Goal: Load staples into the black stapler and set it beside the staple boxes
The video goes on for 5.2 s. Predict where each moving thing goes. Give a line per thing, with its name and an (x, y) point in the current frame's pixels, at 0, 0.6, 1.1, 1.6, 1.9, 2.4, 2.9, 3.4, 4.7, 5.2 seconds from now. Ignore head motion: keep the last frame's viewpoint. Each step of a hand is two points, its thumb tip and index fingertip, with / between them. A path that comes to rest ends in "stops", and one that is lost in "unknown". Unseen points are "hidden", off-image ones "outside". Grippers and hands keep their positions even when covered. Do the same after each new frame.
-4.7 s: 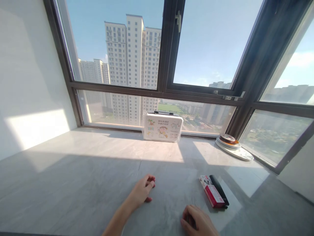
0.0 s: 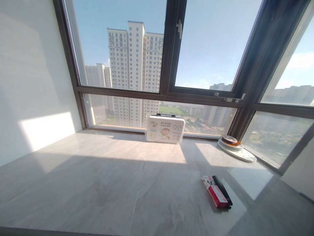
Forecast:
black stapler: (222, 191) (222, 191) (222, 189) (205, 187) (175, 187) (178, 192) (178, 192) (178, 195) (172, 192) (174, 192)
small white box: (208, 181) (208, 181) (208, 181) (195, 179) (168, 177) (163, 177) stops
pink staple box: (218, 195) (218, 195) (218, 195) (200, 192) (169, 191) (162, 190) (143, 178) (143, 181) stops
pink staple box: hidden hidden hidden hidden hidden hidden (152, 196) (148, 198) (130, 196) (130, 196)
pink staple box: hidden hidden hidden hidden hidden hidden (154, 199) (154, 199) (154, 199) (175, 206)

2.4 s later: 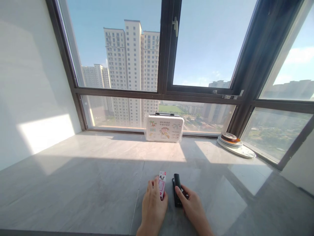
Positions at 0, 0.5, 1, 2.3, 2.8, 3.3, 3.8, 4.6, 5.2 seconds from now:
black stapler: (178, 189) (177, 190) (178, 193) (172, 189) (173, 190) (172, 187) (171, 190) (173, 189) (164, 187)
pink staple box: (161, 188) (143, 177) stops
pink staple box: hidden (152, 194) (148, 196) (130, 195) stops
pink staple box: hidden (152, 198) (152, 198) (152, 198) (173, 204) (161, 206) (160, 206) (169, 204) (169, 204)
left hand: (163, 194)/(160, 179) (144, 177)/(142, 175) (150, 196)/(149, 186) (161, 215)/(162, 199) (160, 213)/(161, 204) (158, 214)/(161, 200) (157, 214)/(159, 202) (162, 199)/(164, 195) (172, 211)/(169, 203)
right hand: (178, 187)/(176, 186) (178, 187)/(176, 186) (178, 190)/(177, 188) (198, 183)/(192, 186) (180, 197)/(183, 207) (160, 188)/(159, 190) (165, 207)/(163, 208) (190, 189)/(190, 188) (163, 192)/(166, 187)

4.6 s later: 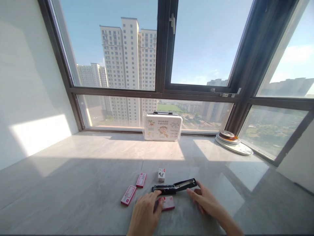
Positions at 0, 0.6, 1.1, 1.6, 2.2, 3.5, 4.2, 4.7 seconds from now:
black stapler: (172, 188) (162, 187) (169, 188) (177, 195) (153, 191) (134, 185) stops
small white box: (161, 174) (161, 174) (161, 174) (161, 174) (147, 179) (129, 176) stops
pink staple box: (141, 180) (141, 180) (141, 180) (148, 175) (140, 178) (123, 176) stops
pink staple box: (129, 195) (129, 195) (131, 197) hidden hidden (117, 190) stops
left hand: (160, 199)/(162, 195) (171, 210)/(167, 202) (139, 197)/(136, 198) (156, 190)/(153, 174) (145, 190)/(148, 178) (153, 192)/(157, 181) (166, 192)/(164, 178) (166, 193)/(164, 178)
right hand: (188, 188)/(188, 186) (162, 191)/(164, 187) (167, 188)/(171, 186) (174, 189)/(178, 193) (152, 187)/(148, 186) (163, 186)/(162, 175) (171, 196)/(172, 181) (171, 196)/(172, 181)

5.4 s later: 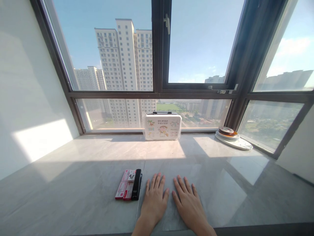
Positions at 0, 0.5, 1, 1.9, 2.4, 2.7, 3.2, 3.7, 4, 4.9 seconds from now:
black stapler: (137, 184) (137, 184) (137, 184) (137, 184) (137, 184) (137, 184) (137, 184) (140, 185) (161, 182) (173, 179)
left hand: (169, 190)/(166, 177) (168, 190)/(166, 176) (168, 190)/(166, 176) (169, 190)/(166, 177) (168, 190)/(167, 177) (168, 190)/(167, 177) (168, 190)/(166, 177) (158, 220)/(162, 209) (159, 203)/(161, 188) (138, 201)/(134, 186)

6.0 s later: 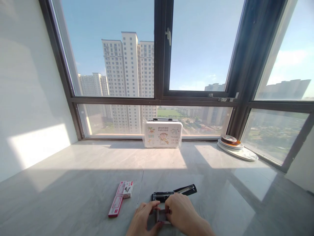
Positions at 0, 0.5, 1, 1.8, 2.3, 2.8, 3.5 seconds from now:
pink staple box: (164, 215) (174, 216) (175, 217) (169, 218) stops
silver staple strip: hidden (178, 210) (175, 215) (165, 195) (160, 198) hidden hidden
left hand: (160, 225)/(161, 203) (158, 223)/(161, 203) (159, 214)/(158, 204) (159, 205)/(158, 199) (158, 206)/(156, 199) (159, 206)/(157, 199) (153, 214)/(162, 198)
right hand: (170, 214)/(166, 214) (179, 209)/(179, 211) (185, 223)/(180, 209) (164, 198)/(162, 198) (165, 198)/(165, 200) (188, 184)/(184, 188) (171, 197)/(173, 194)

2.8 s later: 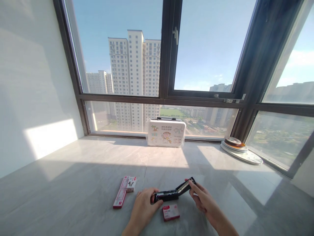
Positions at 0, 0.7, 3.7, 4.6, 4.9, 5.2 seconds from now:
black stapler: (174, 193) (175, 196) (172, 207) stops
pink staple box: (125, 183) (125, 183) (125, 183) (125, 183) (123, 198) (150, 210)
pink staple box: (119, 199) (119, 199) (161, 210) (165, 214) stops
pink staple box: (171, 212) (171, 212) (163, 225) (165, 227) stops
left hand: (161, 202)/(159, 195) (156, 209)/(165, 194) (160, 226)/(160, 198) (127, 188)/(132, 176) (122, 207)/(124, 196) (153, 225)/(151, 203)
right hand: (191, 182)/(186, 186) (173, 194)/(175, 192) unknown

